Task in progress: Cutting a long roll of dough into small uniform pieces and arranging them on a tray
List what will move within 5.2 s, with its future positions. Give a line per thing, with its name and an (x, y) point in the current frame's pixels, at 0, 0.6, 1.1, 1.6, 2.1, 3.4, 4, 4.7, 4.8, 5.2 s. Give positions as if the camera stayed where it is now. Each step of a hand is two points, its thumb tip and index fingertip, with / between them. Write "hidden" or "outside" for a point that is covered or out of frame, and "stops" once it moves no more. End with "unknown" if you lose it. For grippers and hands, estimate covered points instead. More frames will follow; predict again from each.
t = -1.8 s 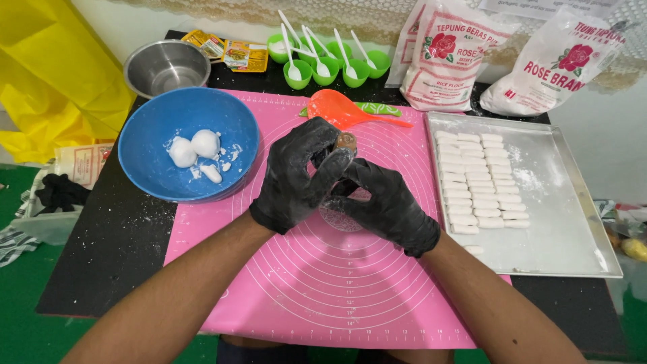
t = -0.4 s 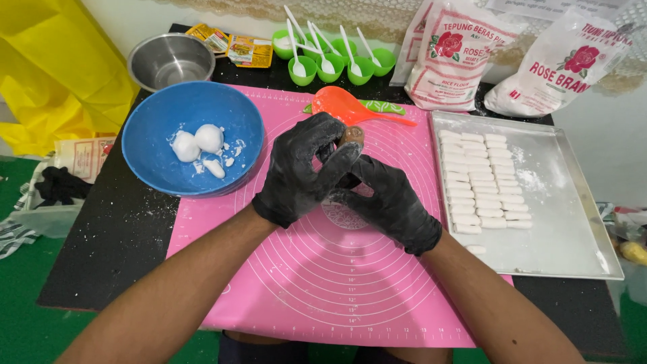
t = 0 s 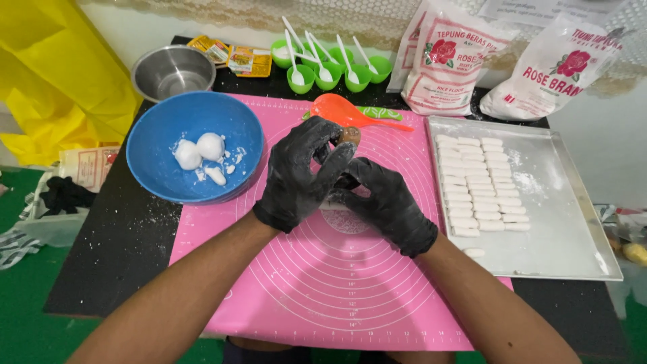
wooden-handled metal scraper: (347, 144) (353, 142) (368, 148) (353, 136) (338, 129) (337, 126) (339, 134) (330, 139) stops
left hand: (354, 147)/(341, 137) (349, 141)/(343, 126) (330, 142)/(334, 119) (335, 132)/(334, 114) (333, 120)/(325, 107) (344, 124)/(329, 108) (347, 136)/(334, 115) (337, 132)/(336, 123) stops
right hand: (334, 193)/(337, 173) (336, 186)/(339, 169) (340, 178)/(353, 153) (337, 174)/(341, 155) (329, 181)/(329, 161) (331, 186)/(331, 167) (327, 191)/(326, 169) (320, 198)/(322, 186) stops

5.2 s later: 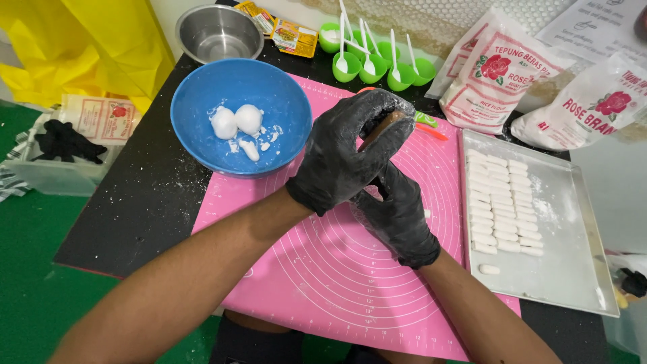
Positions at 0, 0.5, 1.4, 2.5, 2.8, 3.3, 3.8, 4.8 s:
wooden-handled metal scraper: (381, 131) (376, 132) (373, 137) (372, 138) (372, 140) (373, 140) (376, 147) (431, 146)
left hand: (405, 120)/(404, 115) (403, 119)/(400, 121) (398, 124)/(386, 139) (398, 128)/(396, 125) (399, 131)/(397, 127) (402, 131)/(400, 114) (404, 137)/(408, 122) (385, 128)/(391, 110)
right hand: (353, 188)/(357, 177) (356, 188)/(356, 180) (355, 187)/(359, 185) (356, 188)/(354, 180) (355, 186)/(354, 181) (358, 186)/(367, 196) (355, 185)/(364, 186) (388, 153)/(415, 140)

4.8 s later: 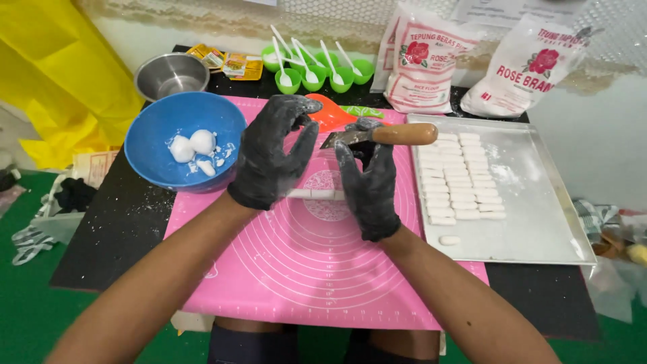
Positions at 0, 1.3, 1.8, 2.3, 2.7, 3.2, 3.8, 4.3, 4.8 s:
wooden-handled metal scraper: (379, 135) (385, 134) (388, 134) (414, 118) (426, 104) (401, 127) (403, 131) (403, 129) (391, 140)
left hand: (316, 122)/(316, 107) (227, 140)/(213, 135) (194, 153)/(213, 124) (337, 146)/(337, 123) (372, 146)/(372, 137) (360, 172)/(365, 163) (357, 180)/(366, 165) stops
right hand: (342, 147)/(365, 133) (350, 148)/(369, 136) (356, 150)/(370, 136) (376, 120)/(390, 108) (399, 125)/(406, 112) (393, 146)/(400, 131) (393, 151)/(401, 144) (394, 153)/(400, 145) (382, 166)/(387, 156)

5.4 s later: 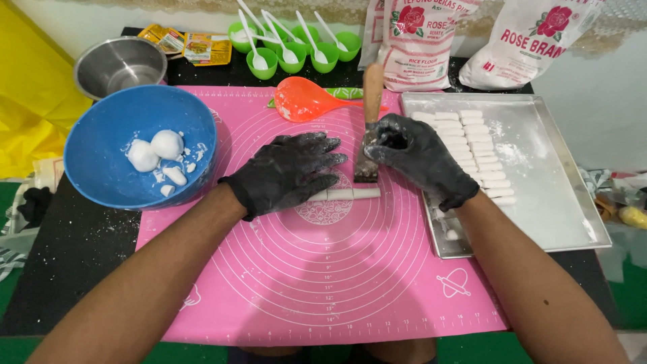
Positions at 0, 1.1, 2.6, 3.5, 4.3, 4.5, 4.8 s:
right hand: (363, 155)/(370, 142) (368, 144)/(370, 129) (369, 153)/(373, 143) (368, 144)/(372, 133) (370, 144)/(372, 133) (369, 147)/(372, 138) (365, 158)/(367, 147)

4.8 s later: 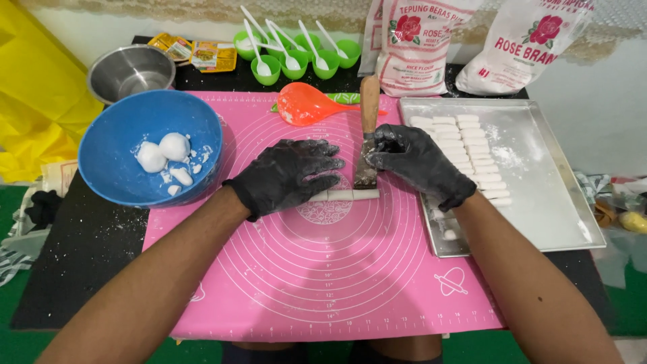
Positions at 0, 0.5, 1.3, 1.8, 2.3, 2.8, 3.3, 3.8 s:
wooden-handled metal scraper: (368, 132) (366, 133) (367, 133) (366, 137) (368, 142) (370, 152) (370, 166) (366, 194)
short white dough piece: (366, 193) (366, 193) (366, 193) (367, 199) (368, 204) (370, 213) (373, 226) (381, 251)
right hand: (365, 159)/(367, 149) (362, 162)/(365, 151) (361, 163)/(364, 151) (363, 166)/(363, 154) (369, 173)/(367, 159) (371, 184)/(366, 168) (375, 195)/(371, 183) (378, 217)/(371, 207)

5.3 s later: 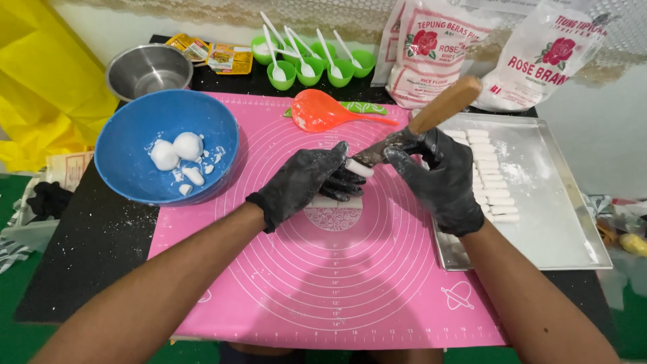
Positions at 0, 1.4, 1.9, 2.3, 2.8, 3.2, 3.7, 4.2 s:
wooden-handled metal scraper: (412, 129) (395, 143) (407, 123) stops
short white dough piece: (359, 169) (352, 149) (360, 153) (366, 163) (361, 160) (357, 165) (355, 164) (362, 158)
left hand: (356, 145)/(365, 171) (346, 141)/(353, 140) (355, 154)/(362, 140) (368, 164)/(370, 141) (355, 155)/(359, 144) (366, 169)/(367, 157) (363, 167)/(364, 155) (357, 156)/(359, 128)
right hand: (387, 152)/(401, 138) (403, 159)/(405, 148) (369, 167)/(375, 144) (367, 171)/(372, 149) (372, 169)/(377, 149) (376, 163)/(379, 153) (373, 165)/(377, 153) (364, 169)/(370, 143)

